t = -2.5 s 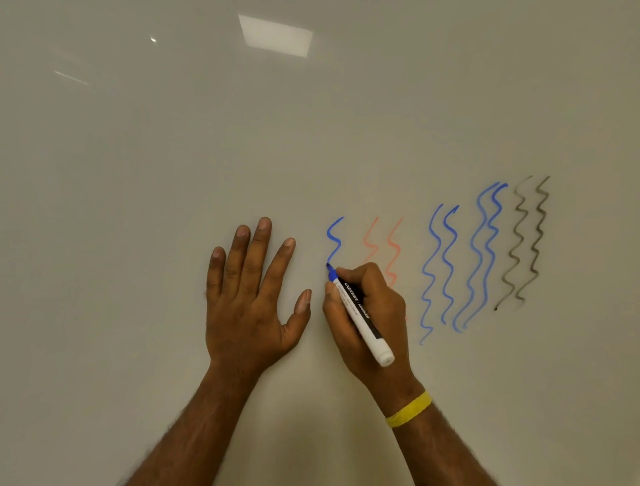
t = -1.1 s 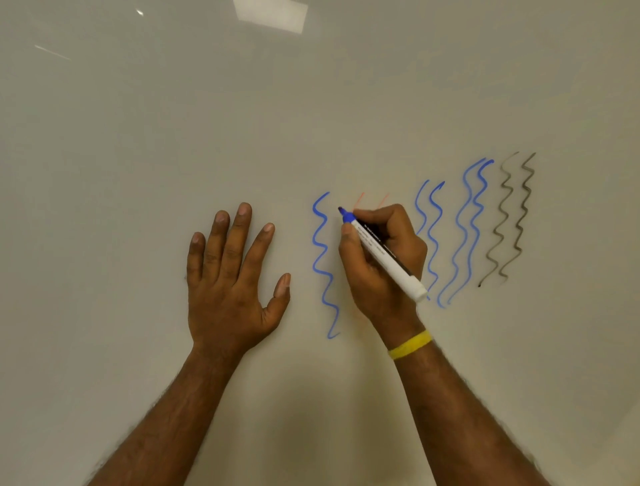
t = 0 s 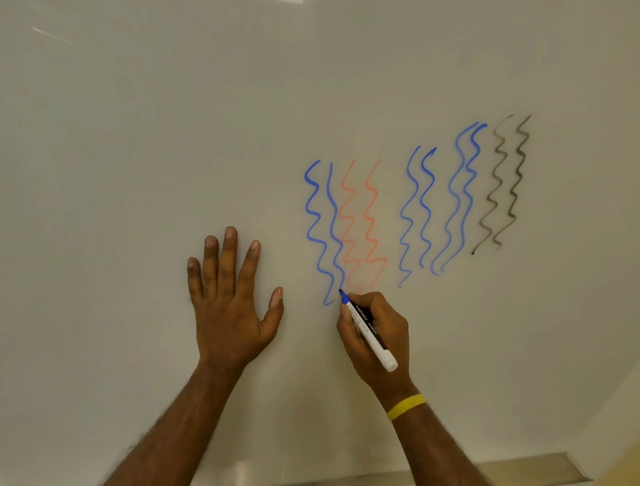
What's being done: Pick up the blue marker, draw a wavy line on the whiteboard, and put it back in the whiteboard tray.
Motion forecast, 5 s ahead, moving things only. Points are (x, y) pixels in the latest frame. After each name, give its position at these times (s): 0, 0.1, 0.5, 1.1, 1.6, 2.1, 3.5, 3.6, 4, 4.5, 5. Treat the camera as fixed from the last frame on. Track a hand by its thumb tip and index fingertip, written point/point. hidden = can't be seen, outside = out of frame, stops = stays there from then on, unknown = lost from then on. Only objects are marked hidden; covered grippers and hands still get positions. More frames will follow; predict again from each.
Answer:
blue whiteboard marker with black label: (368, 331) (375, 333) (399, 366) (425, 437) outside outside outside outside outside outside outside
left hand: (275, 284)/(249, 239) (275, 285)/(249, 241) (287, 317)/(266, 274) (341, 453)/(338, 408) outside outside outside outside outside outside outside
right hand: (348, 309)/(349, 304) (352, 312)/(353, 308) (369, 344)/(373, 340) (392, 424)/(390, 427) outside outside outside outside outside outside outside

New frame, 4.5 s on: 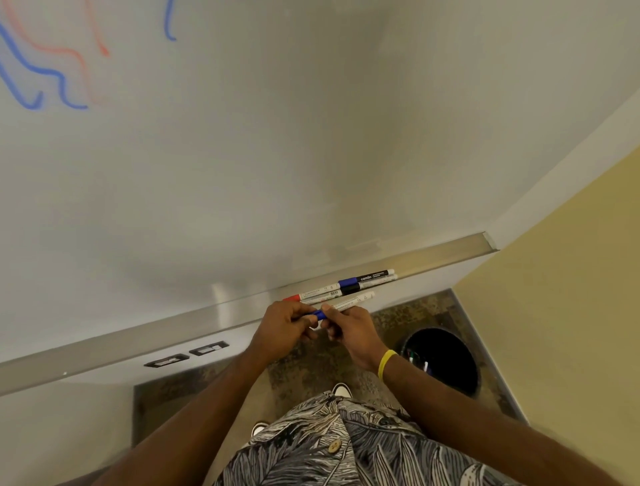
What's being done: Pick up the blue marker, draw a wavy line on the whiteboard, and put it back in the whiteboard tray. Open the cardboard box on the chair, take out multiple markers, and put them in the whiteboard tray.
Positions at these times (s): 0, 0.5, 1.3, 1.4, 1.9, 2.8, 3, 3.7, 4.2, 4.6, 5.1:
blue whiteboard marker with black label: (344, 306) (333, 303) (310, 286) (306, 286) (304, 289) (299, 296) (299, 296) hidden hidden hidden hidden
blue marker cap: (318, 315) (316, 307) (294, 289) (290, 290) (290, 293) (279, 302) (279, 302) hidden hidden hidden hidden
left hand: (312, 317)/(317, 310) (311, 308)/(312, 304) (265, 313)/(259, 309) (260, 317)/(254, 313) (252, 327)/(246, 322) (211, 385)/(170, 342) (177, 411)/(126, 376) outside outside outside outside
right hand: (327, 306)/(319, 315) (325, 311)/(321, 298) (307, 289)/(303, 281) (303, 294)/(299, 284) (310, 301)/(303, 287) (224, 381)/(230, 316) (200, 403)/(198, 333) outside/(88, 447) outside outside outside

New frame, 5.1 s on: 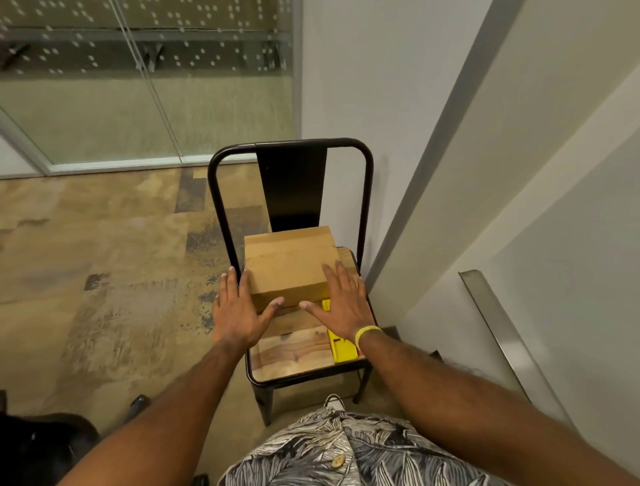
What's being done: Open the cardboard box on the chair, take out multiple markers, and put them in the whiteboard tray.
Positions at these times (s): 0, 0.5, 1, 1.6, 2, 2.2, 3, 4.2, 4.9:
left hand: (279, 295)/(241, 271) (265, 274)/(240, 263) (264, 299)/(262, 292) (280, 284)/(271, 275) (284, 270)/(268, 236) (286, 266)/(263, 229) (272, 256)/(252, 222) (237, 278)/(212, 261) (246, 259)/(237, 225)
right hand: (303, 300)/(325, 261) (323, 260)/(337, 235) (332, 287)/(331, 273) (312, 282)/(318, 270) (296, 267)/(306, 234) (288, 260)/(305, 223) (303, 251)/(311, 217) (331, 238)/(331, 227) (297, 273)/(302, 269)

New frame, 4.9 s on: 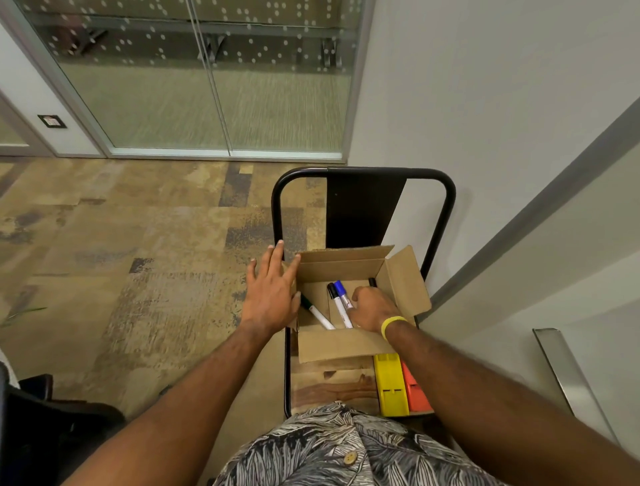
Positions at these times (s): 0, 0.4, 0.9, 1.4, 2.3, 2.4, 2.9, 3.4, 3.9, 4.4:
white marker with bright blue cap: (345, 298) (344, 302) (343, 307) (337, 301) (275, 295) (271, 294) (266, 297) (280, 289) (330, 301) (318, 304)
white marker with black cap: (339, 305) (339, 305) (339, 311) (330, 304) (264, 299) (260, 298) (254, 299) (269, 290) (319, 300) (307, 305)
white marker with green cap: (316, 313) (316, 313) (316, 313) (316, 313) (316, 313) (316, 313) (313, 309) (329, 307) (337, 286) (325, 292)
left hand: (300, 289)/(294, 252) (303, 286)/(299, 246) (305, 292)/(300, 252) (301, 295)/(298, 269) (262, 272)/(276, 270) (259, 272)/(273, 268) (256, 272)/(268, 270) (274, 265)/(283, 263) (327, 277)/(340, 279) (319, 283)/(325, 276)
right hand: (350, 308)/(354, 303) (335, 305)/(345, 292) (333, 304)/(345, 295) (324, 302)/(328, 302) (335, 312)/(338, 317) (333, 317)/(340, 321) (315, 308)/(321, 293) (336, 316)/(334, 311) (334, 291)/(339, 285) (369, 309)/(372, 312)

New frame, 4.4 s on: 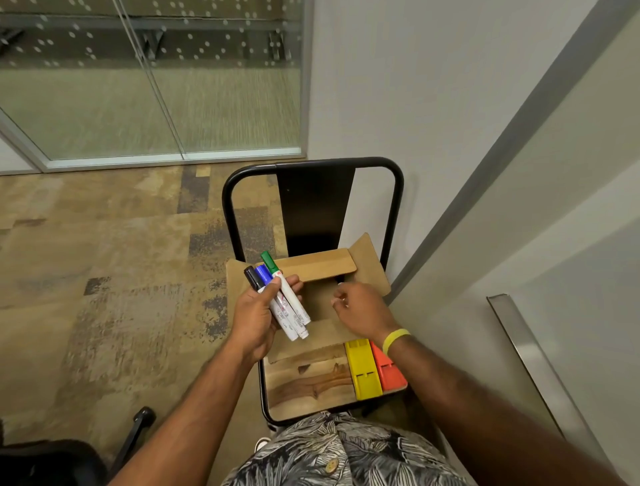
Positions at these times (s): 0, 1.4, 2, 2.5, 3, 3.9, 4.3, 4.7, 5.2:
white marker with bright blue cap: (283, 302) (262, 291) (292, 299) (381, 378) (518, 481) outside outside outside outside
white marker with black cap: (271, 304) (252, 294) (281, 298) (367, 369) (498, 462) outside outside outside outside
white marker with green cap: (286, 289) (263, 276) (296, 286) (398, 376) outside outside outside outside outside
black-capped marker with blue label: hidden (312, 301) (331, 299) (414, 387) outside outside outside outside outside
left hand: (279, 280)/(286, 273) (257, 270)/(265, 264) (292, 275)/(301, 271) (391, 354)/(400, 357) (526, 452)/(531, 460) outside outside outside outside
right hand: (334, 299)/(336, 302) (314, 309)/(314, 303) (331, 299)/(326, 286) (410, 374)/(410, 362) (536, 472)/(533, 450) outside outside outside outside

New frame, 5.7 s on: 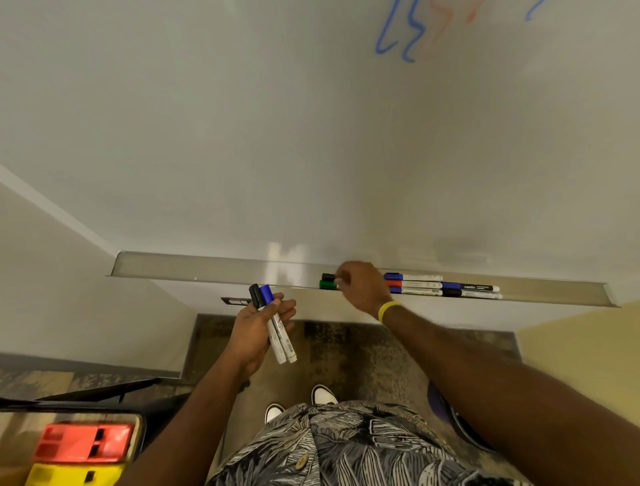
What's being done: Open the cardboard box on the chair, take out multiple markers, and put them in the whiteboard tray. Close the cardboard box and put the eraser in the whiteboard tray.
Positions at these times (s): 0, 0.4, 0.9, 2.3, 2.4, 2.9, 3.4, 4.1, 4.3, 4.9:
white marker with bright blue cap: (279, 324) (294, 318) (352, 272) stops
white marker with black cap: (268, 325) (284, 318) (279, 320) (283, 306) (285, 293) (292, 280) stops
left hand: (277, 303)/(282, 296) (291, 296)/(298, 290) (286, 297)/(292, 290) (275, 288)/(289, 288) (270, 289)/(279, 288) (243, 294)/(253, 295) (238, 297)/(245, 295) (206, 363)/(160, 351) (193, 417)/(127, 415) outside
right hand: (333, 282)/(333, 283) (293, 317)/(290, 311) (356, 275)/(352, 273) (282, 309)/(283, 299) (289, 298)/(290, 288) (301, 279)/(297, 276) (297, 283)/(292, 279) (229, 357)/(213, 310) (206, 400)/(182, 343) outside/(90, 453)

